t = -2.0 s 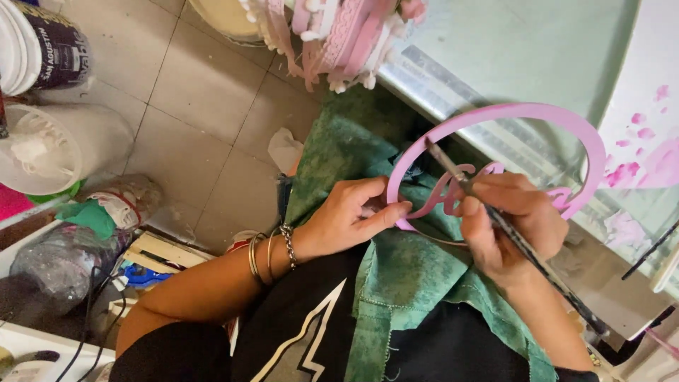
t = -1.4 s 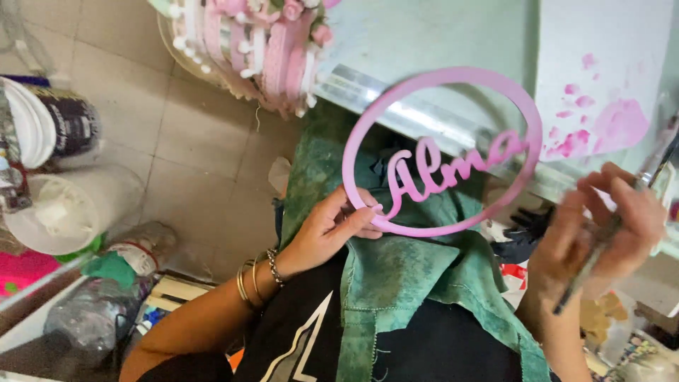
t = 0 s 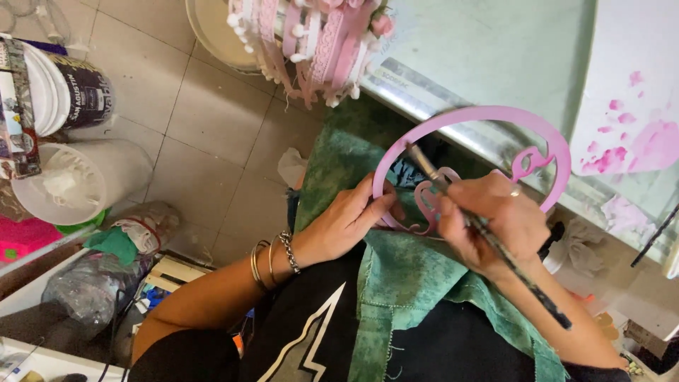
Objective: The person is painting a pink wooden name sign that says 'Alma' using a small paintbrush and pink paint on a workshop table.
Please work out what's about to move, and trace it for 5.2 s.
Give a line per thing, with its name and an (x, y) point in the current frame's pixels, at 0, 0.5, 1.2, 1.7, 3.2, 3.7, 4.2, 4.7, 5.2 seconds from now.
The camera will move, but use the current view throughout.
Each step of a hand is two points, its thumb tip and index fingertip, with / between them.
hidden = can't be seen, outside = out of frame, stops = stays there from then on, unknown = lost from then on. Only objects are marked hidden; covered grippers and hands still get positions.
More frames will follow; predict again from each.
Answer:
pink round 'Alma' name sign: (471, 174) (473, 174) (475, 174) (475, 176) (464, 180) (492, 173) (506, 174) stops
dark-handled flat paintbrush: (488, 235) (472, 242) (513, 221) (532, 231) outside (629, 230) (564, 235) (527, 226) (529, 225)
left hand: (395, 199)/(397, 200) (399, 199)/(407, 198) (397, 198)/(405, 197) (398, 197)/(405, 193) (413, 215)/(417, 215) (422, 204)/(433, 195) (434, 204)/(450, 206) (437, 209)/(455, 213) (437, 209)/(454, 212)
right hand: (431, 209)/(434, 196) (436, 203)/(439, 190) (480, 183)/(485, 183) (476, 206)/(480, 209) outside (622, 218)/(638, 217) (533, 200)/(537, 200) (503, 193)/(498, 195) (498, 193)/(505, 193)

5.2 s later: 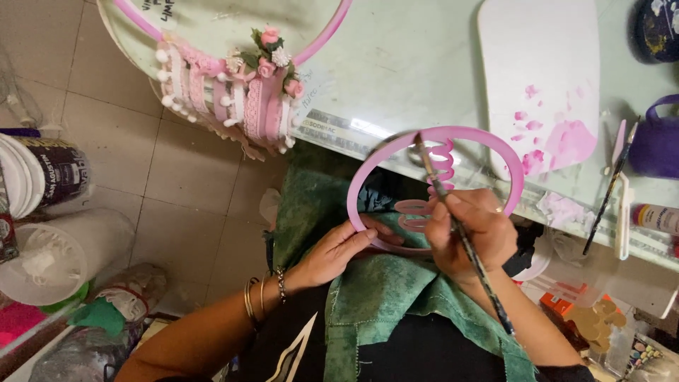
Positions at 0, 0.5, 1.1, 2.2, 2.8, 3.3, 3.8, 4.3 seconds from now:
pink round 'Alma' name sign: (436, 190) (435, 189) (434, 188) (432, 187) (432, 187) (430, 189) (420, 192) (429, 194)
dark-handled flat paintbrush: (464, 233) (462, 234) (461, 235) (435, 246) (450, 238) (536, 266) (609, 240) (622, 252)
right hand: (431, 209)/(438, 208) (431, 208)/(435, 207) (423, 212)/(426, 213) (398, 224)/(405, 231) (402, 224)/(408, 228) (518, 266)/(526, 266) (591, 212)/(595, 213) (601, 219)/(605, 219)

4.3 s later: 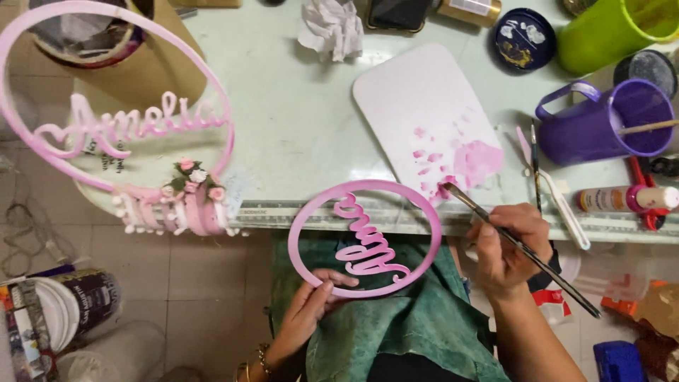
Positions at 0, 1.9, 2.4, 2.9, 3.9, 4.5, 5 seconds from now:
pink round 'Alma' name sign: (365, 238) (366, 242) (362, 244) (356, 236) (353, 233) stops
dark-handled flat paintbrush: (520, 248) (586, 246) hidden hidden (370, 264) (367, 272) (365, 275)
left hand: (326, 282)/(346, 279) (333, 287)/(348, 282) (327, 289)/(343, 285) (314, 290)/(329, 284) (324, 305)/(327, 280) stops
right hand: (492, 223)/(497, 222) (514, 206)/(515, 209) unknown

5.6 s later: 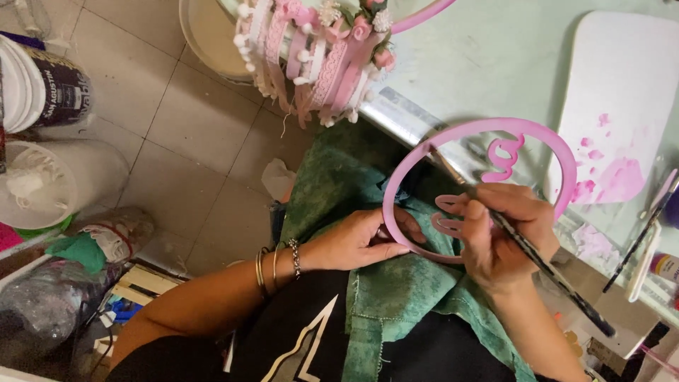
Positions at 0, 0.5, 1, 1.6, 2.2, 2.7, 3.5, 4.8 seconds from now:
pink round 'Alma' name sign: (481, 189) (480, 188) (479, 188) (480, 187) (481, 186) (467, 186) (479, 185) (482, 183)
dark-handled flat paintbrush: (520, 241) (518, 236) (508, 239) (493, 252) (577, 318) (660, 290) (639, 292) (509, 238)
left hand: (408, 245)/(418, 225) (407, 251)/(416, 235) (405, 250)/(415, 236) (404, 246)/(415, 224) (413, 244)/(421, 233) (416, 247)/(425, 231) (418, 244)/(429, 234) (404, 244)/(418, 227)
right hand: (472, 205)/(480, 197) (469, 203)/(469, 193) (462, 207)/(468, 197) (430, 223)/(434, 215) (536, 288)/(526, 278) (648, 254)/(644, 253) (614, 253)/(613, 253) (487, 203)/(482, 199)

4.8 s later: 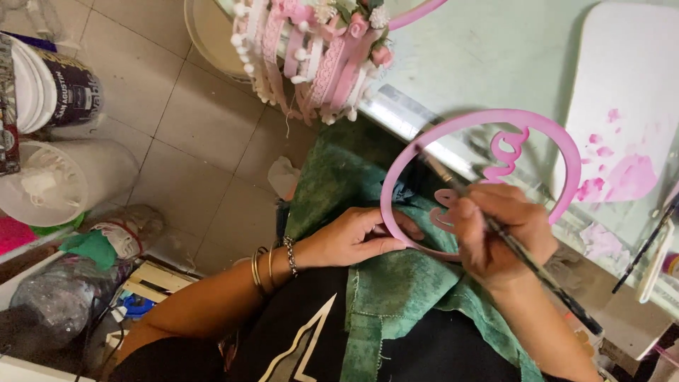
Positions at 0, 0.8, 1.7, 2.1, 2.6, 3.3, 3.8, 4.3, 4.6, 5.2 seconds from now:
pink round 'Alma' name sign: (483, 181) (482, 184) (482, 183) (482, 186) (482, 187) (479, 182) (480, 185) (480, 182) (499, 184) (516, 171)
dark-handled flat paintbrush: (508, 239) (542, 226) (517, 239) (525, 233) (561, 231) (504, 236) (483, 260) outside outside outside
left hand: (404, 244)/(418, 227) (403, 250)/(417, 232) (404, 250)/(417, 233) (404, 251)/(418, 233) (403, 250)/(417, 231) (401, 250)/(413, 237) (398, 249)/(412, 236) (393, 243)/(392, 211) (391, 220)/(402, 174) (461, 123)/(474, 63)
right hand: (485, 202)/(481, 199) (509, 191)/(503, 191) (489, 203)/(483, 202) (497, 193)/(491, 211) (539, 191)/(547, 196) (464, 207)/(461, 198) (430, 231)/(434, 243) outside outside (645, 346)/outside

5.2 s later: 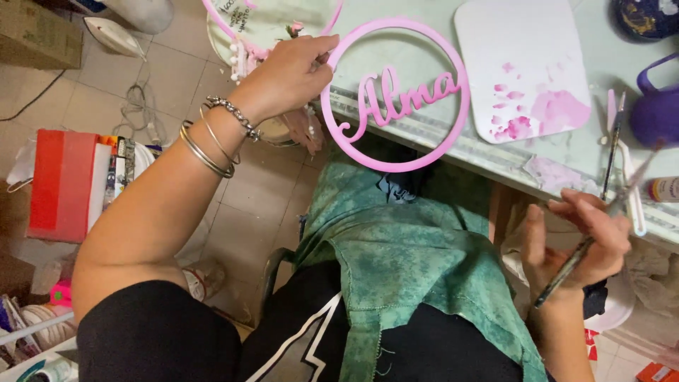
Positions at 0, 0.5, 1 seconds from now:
pink round 'Alma' name sign: (396, 99) (413, 81) (439, 84)
dark-handled flat paintbrush: (594, 230) (603, 235) (613, 251)
left hand: (330, 66)/(340, 40) (356, 27)/(385, 2) (400, 12)/outside
right hand: (541, 209)/(582, 210) (585, 254)/(591, 212) (611, 232)/(624, 226)

